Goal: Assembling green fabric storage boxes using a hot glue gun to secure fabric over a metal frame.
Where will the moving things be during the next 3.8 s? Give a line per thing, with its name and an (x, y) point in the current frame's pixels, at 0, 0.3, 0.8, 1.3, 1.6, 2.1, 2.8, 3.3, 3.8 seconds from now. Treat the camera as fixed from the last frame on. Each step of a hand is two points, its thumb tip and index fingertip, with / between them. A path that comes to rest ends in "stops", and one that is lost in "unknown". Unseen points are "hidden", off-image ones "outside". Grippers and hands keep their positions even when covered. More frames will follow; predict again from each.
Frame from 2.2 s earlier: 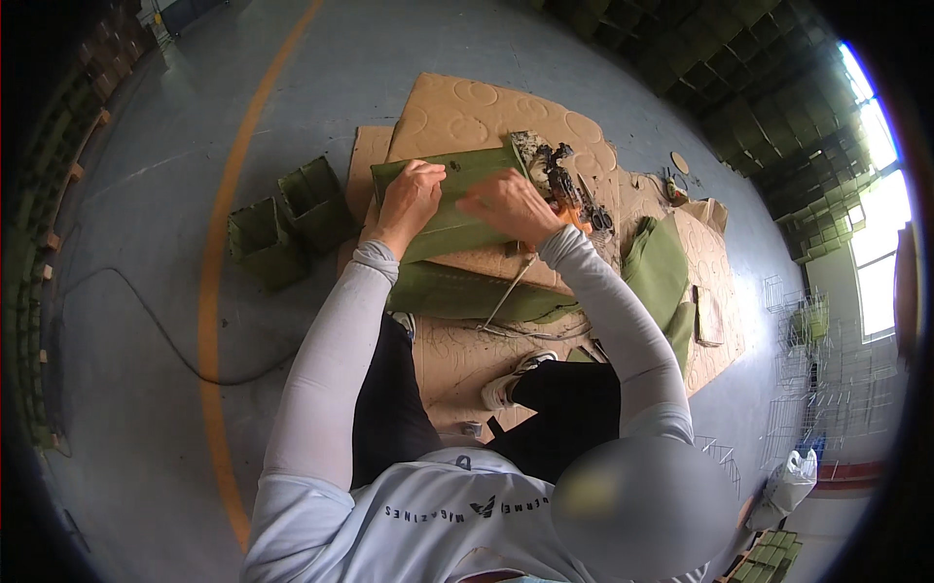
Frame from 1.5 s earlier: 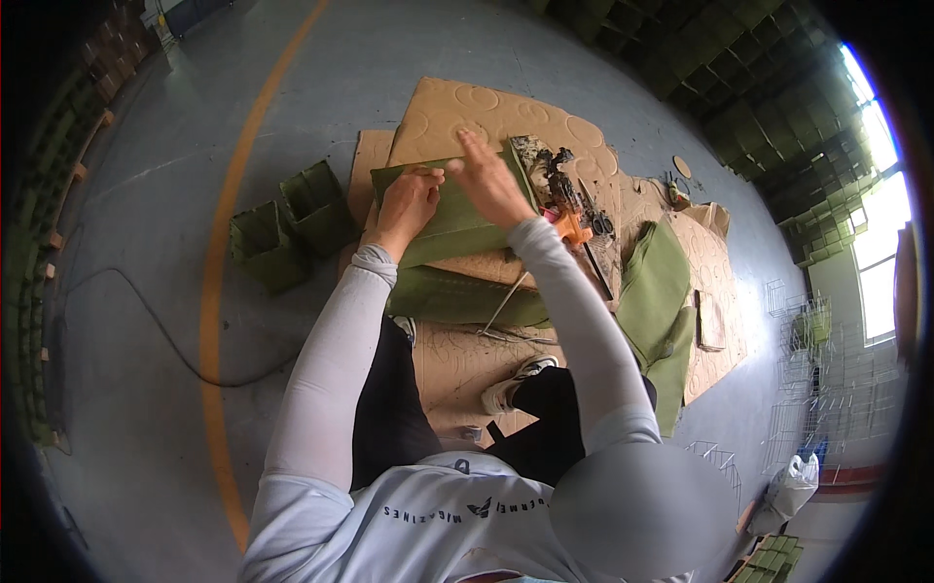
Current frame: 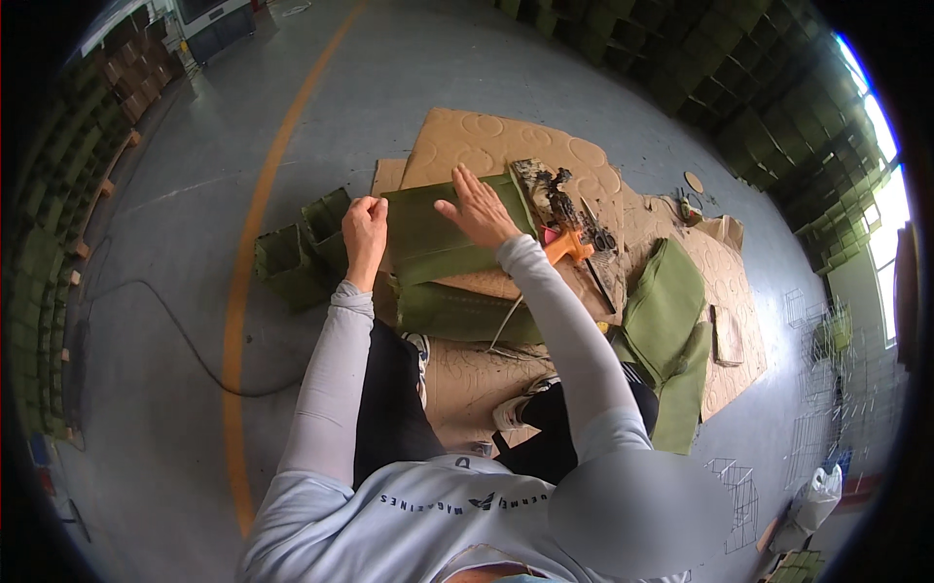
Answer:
green fabric storage box: (450, 229) (447, 230) (464, 232) (440, 230) (286, 239) (239, 353) (264, 320) (244, 331) (244, 331)
left hand: (386, 199)/(378, 209) (388, 201)/(394, 217) (410, 197)/(400, 222) (382, 196)/(369, 226) (244, 210)/(231, 246) (226, 313)/(223, 324) (236, 315)/(235, 316) (319, 194)/(319, 183) (573, 331)/(564, 324)
right hand: (437, 210)/(458, 179) (429, 230)/(453, 189) (485, 239)/(500, 202) (490, 305)/(492, 286) (566, 308)/(566, 304) (558, 319)/(558, 316) (562, 324)/(564, 323) (588, 319)/(588, 316) (679, 333)/(674, 335)

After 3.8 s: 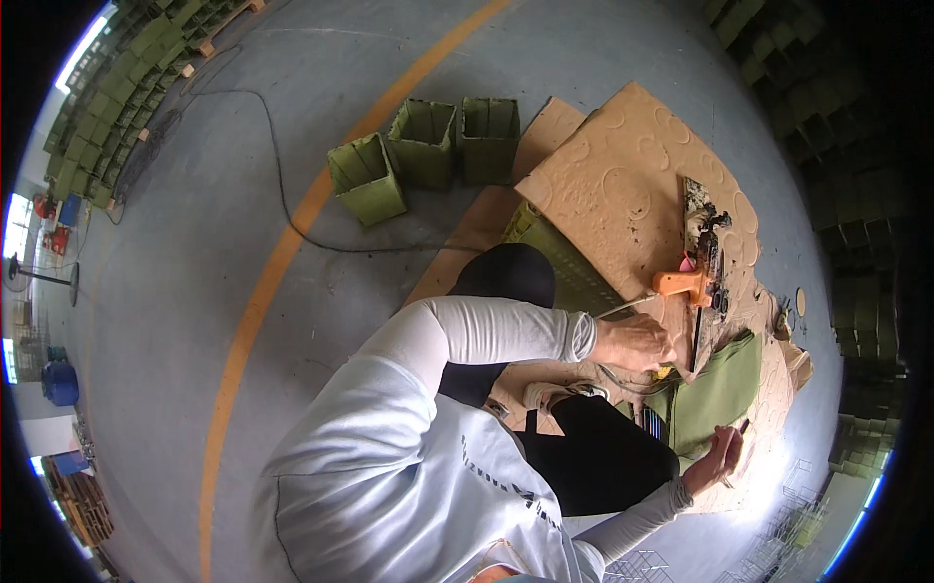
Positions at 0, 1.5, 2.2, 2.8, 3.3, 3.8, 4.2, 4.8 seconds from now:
green fabric storage box: (366, 181) (481, 120) (626, 205) (636, 216) (629, 204) (633, 208) (609, 189) (610, 190)
orange hot glue gun: (690, 278) (690, 278) (690, 278) (690, 278) (700, 289) (684, 355) (629, 347) (624, 304)
left hand: (660, 366)/(658, 354) (441, 69)/(429, 58) (660, 248)/(668, 240) (660, 246)/(658, 228) (654, 243)/(647, 223) (627, 251)/(623, 237) (570, 249)/(570, 236) (562, 253)/(567, 248)
right hand: (730, 429)/(725, 427) (597, 253)/(587, 249) (597, 278)/(587, 291) (656, 291)/(656, 298) (685, 283)/(678, 280) (661, 350)/(676, 333) (593, 363)/(606, 334) (593, 321)/(606, 295)

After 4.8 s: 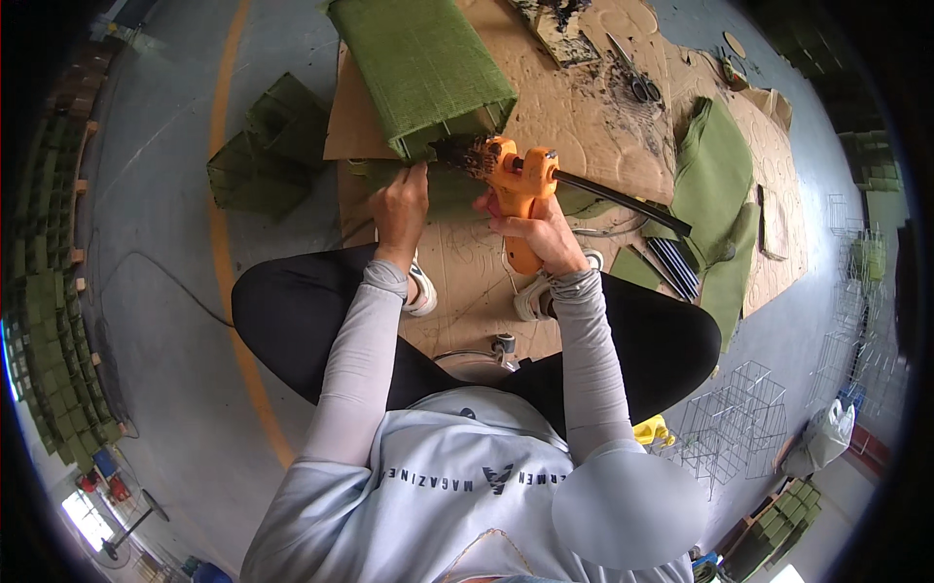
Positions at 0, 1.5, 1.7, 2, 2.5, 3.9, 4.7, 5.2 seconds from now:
green fabric storage box: (423, 70) (431, 63) (431, 63) (430, 64) (424, 62) (412, 24) (437, 103) (444, 112)
orange hot glue gun: (514, 181) (491, 195) (509, 204) (541, 221) (514, 217) (551, 61) stops
left hand: (420, 173)/(421, 164) (429, 173)/(426, 167) (430, 174)/(428, 168) (428, 175)/(425, 163) (413, 153)/(382, 135) (358, 52)/(333, 87) (386, 220)/(379, 192) (394, 245)/(396, 217)
right hand: (495, 224)/(490, 183) (483, 231)/(482, 207) (502, 239)/(497, 213) (530, 258)/(527, 233) (503, 244)/(496, 215) (584, 85)/(585, 78) (478, 231)/(455, 192) (461, 253)/(435, 211)

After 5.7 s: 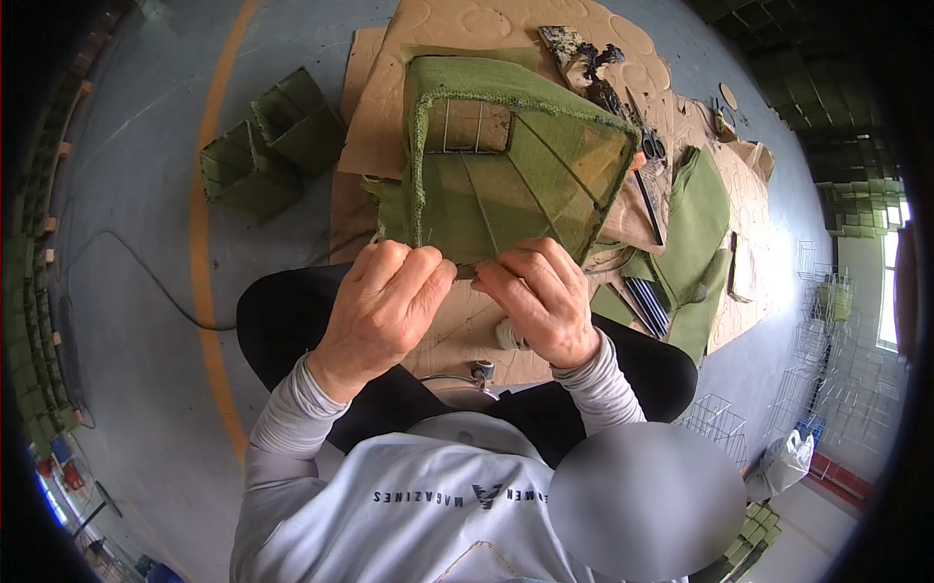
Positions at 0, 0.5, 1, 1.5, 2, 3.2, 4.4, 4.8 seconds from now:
green fabric storage box: (508, 163) (510, 172) (509, 171) (513, 171) (518, 172) (517, 173) (516, 180) (523, 180)
left hand: (430, 288)/(441, 263) (425, 314)/(443, 285) (434, 283)/(399, 211) (437, 269)/(389, 196) (439, 271)/(388, 192) (436, 269)/(376, 187) (433, 267)/(368, 183) (439, 273)/(384, 194)
right hand: (493, 299)/(488, 265) (500, 316)/(489, 288) (504, 310)/(495, 277) (489, 305)/(484, 277) (497, 306)/(491, 278) (465, 316)/(467, 279) (490, 330)/(491, 308) (500, 323)/(498, 286)

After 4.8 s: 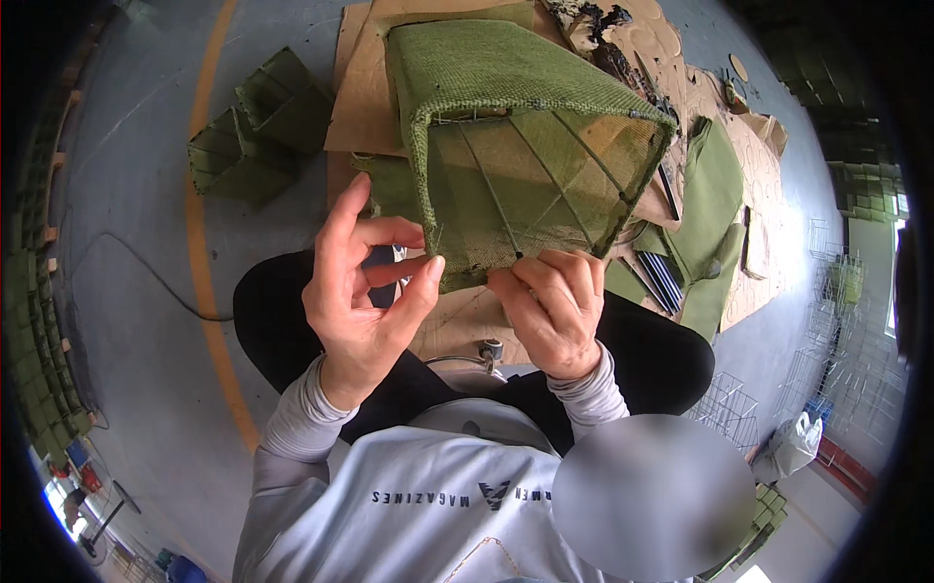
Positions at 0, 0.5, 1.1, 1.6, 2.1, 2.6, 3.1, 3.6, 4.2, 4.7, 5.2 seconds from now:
green fabric storage box: (525, 150) (521, 138) (483, 45) (487, 50) (485, 57) (514, 185) (539, 199) (527, 198) (544, 202) (547, 200) (548, 194)
left hand: (432, 259)/(362, 174) (441, 248)/(368, 167) (435, 72)/(426, 48) (447, 99)/(444, 73) (446, 163)/(443, 139) (451, 330)/(448, 323) (469, 361)/(468, 348) (467, 352)/(463, 345) (476, 360)/(471, 358) stops
right hand: (504, 311)/(500, 271) (511, 276)/(516, 244) (595, 38)/(597, 15) (582, 131)/(599, 99) (552, 144)/(559, 110) (553, 320)/(550, 300) (529, 362)/(519, 333) (505, 361)/(503, 334) (534, 362)/(525, 328) (528, 351)/(525, 306) (519, 345)/(530, 299)

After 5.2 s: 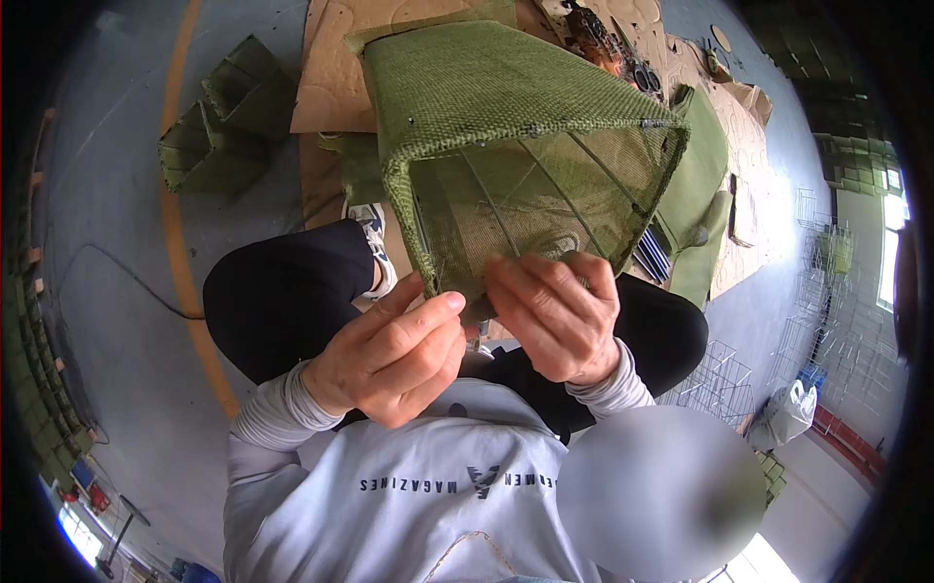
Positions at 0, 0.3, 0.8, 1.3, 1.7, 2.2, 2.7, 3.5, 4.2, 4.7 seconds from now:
green fabric storage box: (518, 157) (522, 156) (526, 155) (507, 138) (464, 15) (449, 1) (449, 0) (458, 3) (468, 17) (522, 76)
left hand: (451, 335)/(444, 334) (456, 338)/(445, 334) (457, 330)/(446, 326) (440, 287)/(442, 273) (389, 103)/(399, 67) (376, 65)/(383, 29) (381, 78)/outside (365, 74)/outside outside outside
right hand: (498, 320)/(505, 270) (483, 318)/(488, 285) (528, 310)/(521, 270) (507, 279)/(510, 238) (492, 103)/(489, 57) (421, 63)/(426, 19) (417, 67)/(456, 45) (434, 75)/(442, 33) (542, 93)/(543, 45) (611, 91)/(628, 124)

